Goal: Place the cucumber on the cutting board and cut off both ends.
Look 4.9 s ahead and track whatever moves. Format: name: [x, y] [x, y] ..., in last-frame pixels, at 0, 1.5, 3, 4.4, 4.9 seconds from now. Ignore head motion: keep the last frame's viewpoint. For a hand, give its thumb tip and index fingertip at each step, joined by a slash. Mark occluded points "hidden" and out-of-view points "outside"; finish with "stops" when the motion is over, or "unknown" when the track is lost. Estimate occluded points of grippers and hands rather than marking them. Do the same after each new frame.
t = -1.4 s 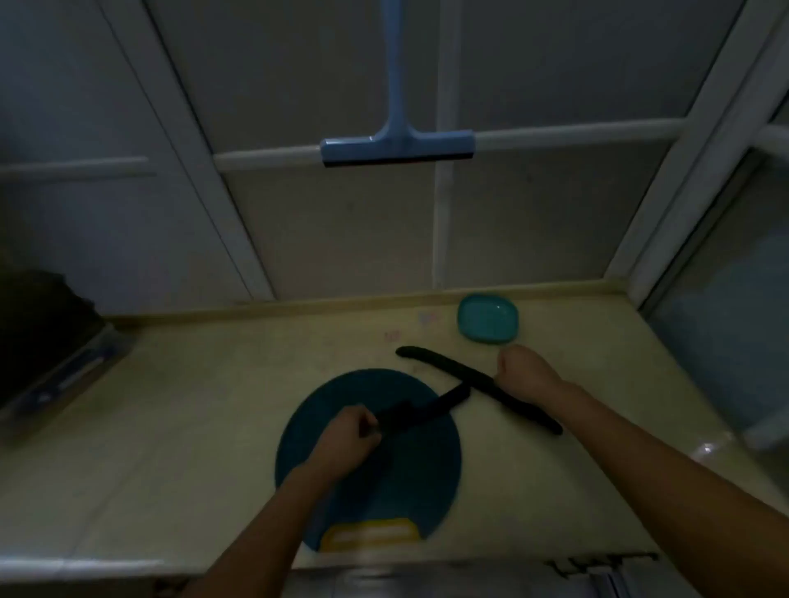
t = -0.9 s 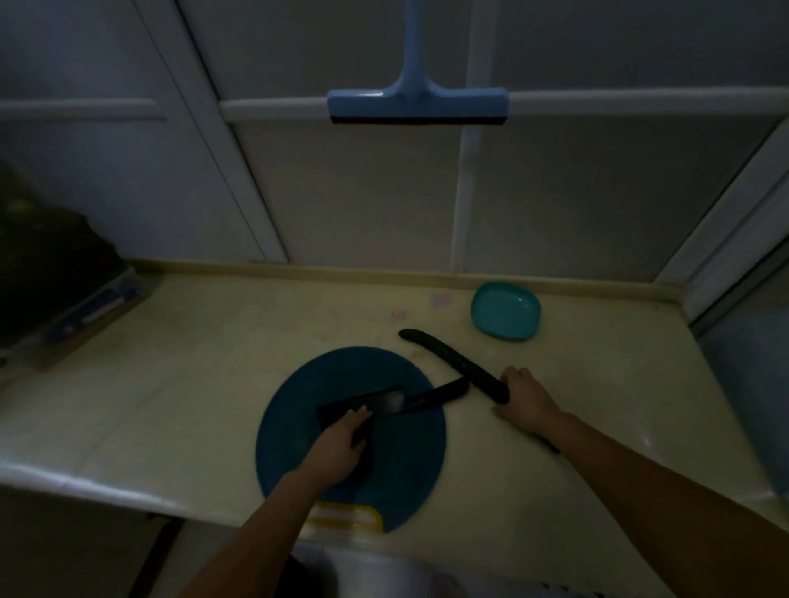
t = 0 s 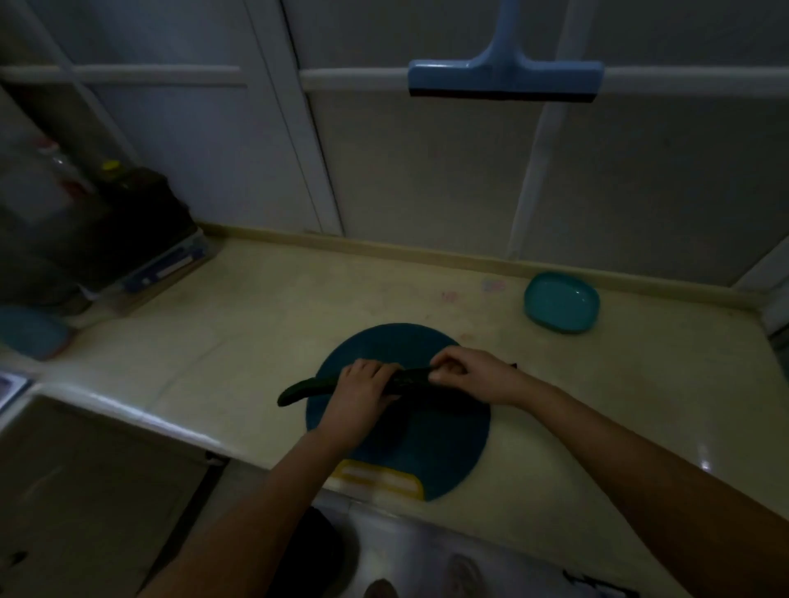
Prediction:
long green cucumber: [376, 382] [393, 390] [383, 389] [399, 361] [397, 357]
black kitchen knife: hidden [467, 361] [508, 383] [455, 404] [455, 402]
small cucumber end piece: hidden [471, 348] [508, 355] [502, 359] [502, 359]
left hand: [397, 395]/[398, 369] [441, 369]/[446, 348] [433, 385]/[440, 357] [443, 394]/[380, 346] [445, 390]/[381, 343]
right hand: [430, 377]/[428, 369] [479, 396]/[489, 355] [517, 406]/[525, 377] [482, 429]/[475, 410] [485, 434]/[482, 407]

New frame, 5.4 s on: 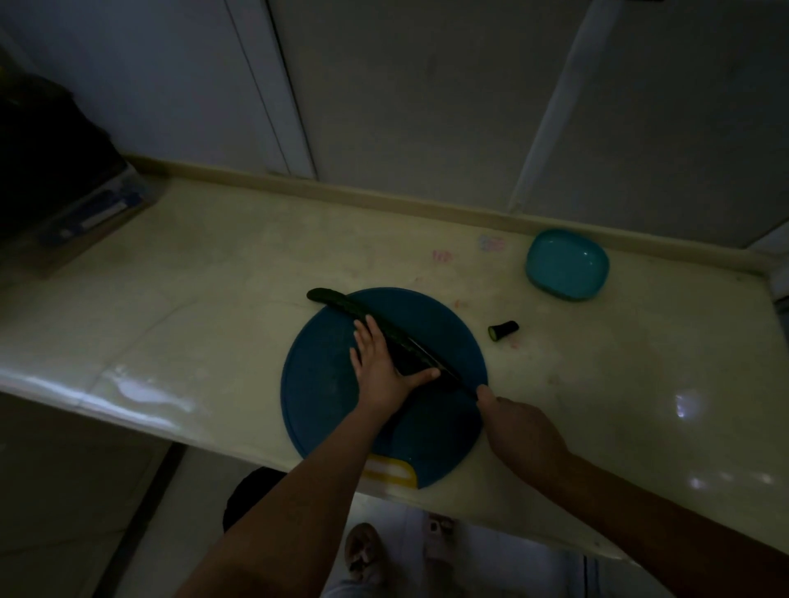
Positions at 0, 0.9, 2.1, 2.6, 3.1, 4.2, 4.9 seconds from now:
long green cucumber: [387, 330] [389, 330] [391, 331] [389, 331] [391, 345] [399, 354] [399, 353]
black kitchen knife: [450, 375] [448, 372] [480, 399] [462, 376] [435, 368] [439, 374] [441, 372]
left hand: [442, 369]/[367, 314] [442, 372]/[368, 314] [395, 345]/[366, 301] [351, 318]/[350, 296] [353, 329]/[356, 310] [383, 352]/[365, 321] [383, 353]/[363, 321]
right hand: [482, 406]/[473, 375] [476, 402]/[467, 379] [508, 431]/[499, 401] [479, 395]/[480, 392] [458, 413]/[464, 405] [455, 395]/[453, 378] [458, 387]/[456, 375]

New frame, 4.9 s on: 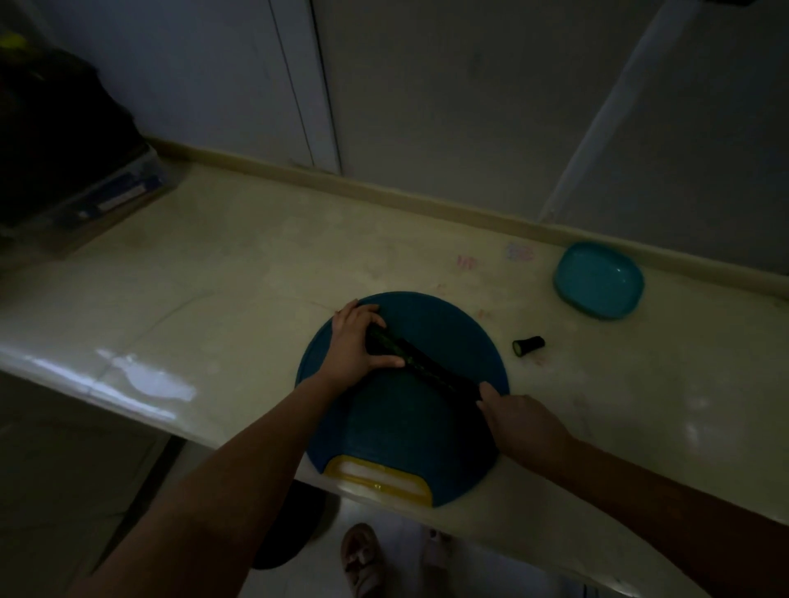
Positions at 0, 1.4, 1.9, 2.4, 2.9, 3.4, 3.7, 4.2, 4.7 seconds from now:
long green cucumber: [419, 363] [421, 366] [422, 364] [409, 361] [401, 357] stops
black kitchen knife: [462, 386] [463, 391] [509, 423] [457, 376] [420, 355] [417, 351] stops
left hand: [403, 361]/[384, 326] [406, 365]/[382, 327] [377, 354]/[373, 317] [360, 345]/[358, 328] [349, 350]/[352, 329] stops
right hand: [481, 404]/[478, 390] [490, 422]/[481, 379] [571, 529]/[562, 475] [472, 383]/[475, 378] [436, 363]/[441, 360] [435, 361]/[436, 355] stops

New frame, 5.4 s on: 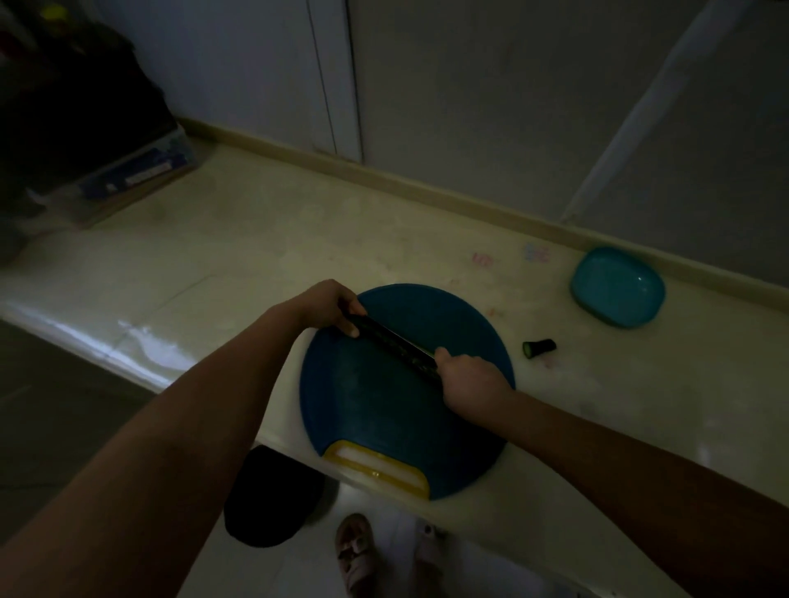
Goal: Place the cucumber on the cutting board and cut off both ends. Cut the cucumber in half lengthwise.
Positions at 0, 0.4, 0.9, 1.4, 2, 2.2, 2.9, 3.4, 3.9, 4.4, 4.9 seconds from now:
long green cucumber: [413, 358] [416, 358] [430, 361] [421, 364] [415, 362] [413, 360] [405, 361] [437, 338] [447, 349] stops
black kitchen knife: [422, 353] [459, 385] [492, 411] [417, 348] [398, 322] [398, 319] [389, 319] [402, 335] [480, 347] [525, 364] [532, 366]
long cucumber half: hidden hidden hidden hidden hidden hidden hidden [403, 363] [399, 395] [419, 382] [421, 375]
left hand: [353, 338]/[362, 320] [352, 339]/[359, 316] [380, 328]/[369, 346] [383, 330]/[373, 344] [386, 326]/[372, 326] [386, 327]/[378, 320] [384, 324]/[376, 322] [376, 316]/[373, 337] [346, 339]/[328, 328] [396, 341]/[393, 356] [402, 397]/[424, 372]
right hand: [450, 376]/[441, 359] [487, 410]/[479, 392] [512, 432]/[507, 418] [428, 360]/[435, 368] [405, 333]/[411, 339] [406, 331]/[412, 336] [402, 340]/[400, 332] [421, 354]/[418, 345] [484, 349]/[495, 364] [529, 367]/[528, 371] [538, 367]/[540, 371]

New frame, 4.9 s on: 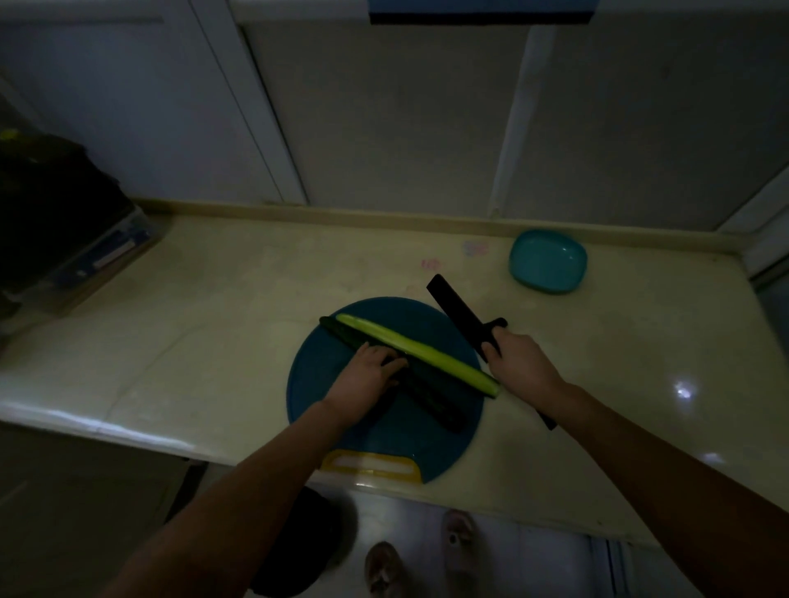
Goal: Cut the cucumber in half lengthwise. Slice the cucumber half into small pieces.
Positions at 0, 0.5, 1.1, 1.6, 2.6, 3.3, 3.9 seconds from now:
long green cucumber: [420, 351] [421, 353] [412, 356] [410, 355] [410, 355] [410, 355] [372, 344]
black kitchen knife: [483, 342] [488, 340] [495, 358] [487, 376] [487, 379] [459, 325] [479, 325]
long cucumber half: [394, 375] [392, 397] [392, 397] [390, 396] [379, 390] stops
left hand: [382, 399]/[396, 372] [416, 360]/[434, 330] [409, 363]/[421, 356] [387, 429]/[397, 368] [352, 401]/[300, 348] [343, 426]/[299, 431] [428, 349]/[429, 310]
right hand: [487, 340]/[492, 344] [493, 339]/[498, 347] [500, 361]/[505, 367] [491, 385]/[499, 397] [489, 385]/[494, 400] [459, 323]/[463, 335] [483, 326]/[486, 334]

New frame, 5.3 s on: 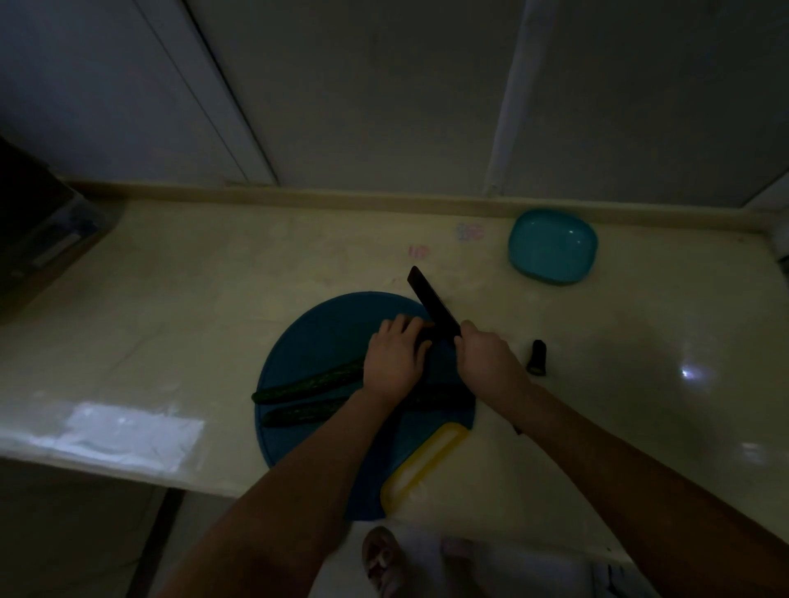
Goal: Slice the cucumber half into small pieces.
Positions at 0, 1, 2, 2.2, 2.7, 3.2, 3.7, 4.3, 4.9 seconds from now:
black kitchen knife: [452, 334] [454, 342] [436, 333] [438, 335] [443, 338] [441, 336] [438, 338] [444, 340] [432, 336]
left hand: [425, 341]/[423, 328] [421, 340]/[419, 324] [411, 340]/[410, 326] stops
right hand: [461, 334]/[463, 340] [460, 343]/[461, 352] [444, 339]/[443, 348] [447, 343]/[447, 351] [450, 339]/[452, 350] [447, 339]/[452, 349] [447, 343]/[451, 351] [447, 343]/[451, 353] [436, 338]/[441, 348]

